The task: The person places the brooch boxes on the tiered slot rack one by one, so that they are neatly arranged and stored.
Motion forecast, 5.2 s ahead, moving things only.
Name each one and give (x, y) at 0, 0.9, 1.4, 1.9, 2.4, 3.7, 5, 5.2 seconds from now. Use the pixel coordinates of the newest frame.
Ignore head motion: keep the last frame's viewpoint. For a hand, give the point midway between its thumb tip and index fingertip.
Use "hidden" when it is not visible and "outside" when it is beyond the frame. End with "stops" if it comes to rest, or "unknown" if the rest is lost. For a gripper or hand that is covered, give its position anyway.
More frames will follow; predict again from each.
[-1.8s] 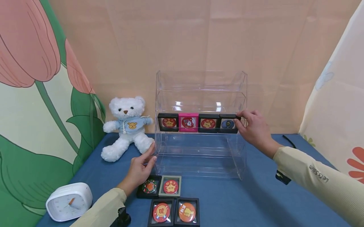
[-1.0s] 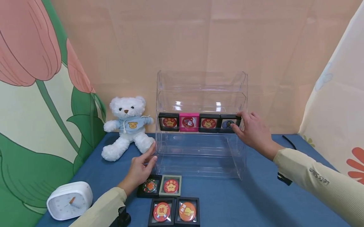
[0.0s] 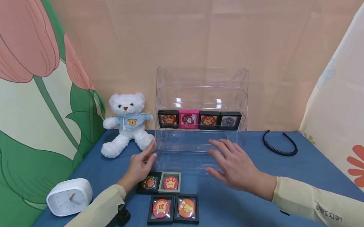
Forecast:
black box with orange thumbs-up brooch: (187, 208) (186, 208) (187, 208) (191, 208) (199, 207) (210, 176) (195, 141) (190, 138)
right hand: (205, 162) (191, 205) (192, 205) (196, 206) (204, 205) (215, 171) (201, 139) (195, 136)

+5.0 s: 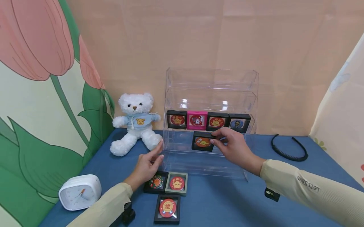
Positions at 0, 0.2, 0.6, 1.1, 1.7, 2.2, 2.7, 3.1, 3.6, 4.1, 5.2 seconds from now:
black box with orange thumbs-up brooch: (203, 142) (198, 139) (189, 137) (182, 139) (176, 142) stops
pale green box with red star brooch: (177, 183) (177, 183) (177, 183) (177, 183) (177, 183) (177, 183) (177, 183) (177, 183) (176, 183) (176, 183) (187, 185)
right hand: (209, 140) (203, 137) (194, 136) (186, 138) (179, 139) (179, 140) (183, 150) (183, 179) (179, 185) (179, 183) (190, 183)

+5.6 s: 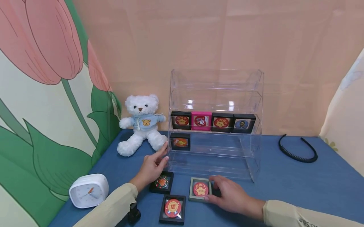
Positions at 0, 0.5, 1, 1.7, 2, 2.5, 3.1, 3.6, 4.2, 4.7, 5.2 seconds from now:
pale green box with red star brooch: (200, 190) (208, 194) (211, 195) (211, 199) (211, 201) (211, 201) (210, 165) (206, 140) (202, 139) (201, 141) (200, 142)
right hand: (203, 188) (211, 192) (213, 194) (215, 194) (216, 194) (215, 194) (216, 163) (212, 138) (207, 136) (205, 140) (204, 140)

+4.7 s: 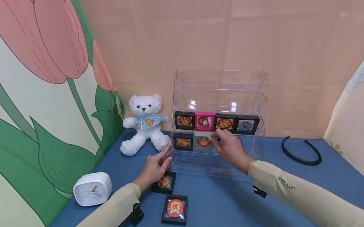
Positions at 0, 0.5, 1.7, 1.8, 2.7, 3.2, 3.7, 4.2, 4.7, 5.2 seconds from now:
black box with dark green and orange brooch: (164, 182) (164, 182) (164, 182) (164, 182) (171, 183) (190, 185) (218, 199) (221, 204) (223, 204) (224, 200)
right hand: (208, 140) (207, 141) (181, 183) (176, 184) (175, 180) (194, 182) (221, 193) (223, 197) (227, 199) (229, 191)

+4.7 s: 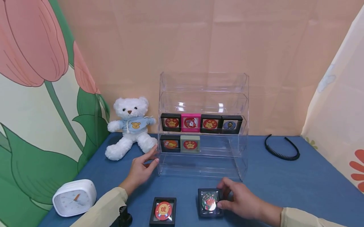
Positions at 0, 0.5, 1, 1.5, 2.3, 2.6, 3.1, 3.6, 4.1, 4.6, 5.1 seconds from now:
black box with dark green and orange brooch: (210, 202) (211, 198) (215, 179) (215, 151) (210, 142) (210, 144) stops
right hand: (214, 197) (216, 190) (221, 174) (223, 148) (216, 139) (215, 141) (214, 142) (215, 141) (187, 182) (168, 203) (168, 208)

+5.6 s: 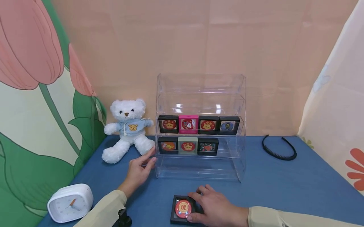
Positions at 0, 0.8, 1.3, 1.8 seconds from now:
black box with red Chinese-character brooch: (183, 209) (217, 208) (226, 215) (228, 188)
right hand: (185, 208) (219, 207) (229, 210) (232, 181)

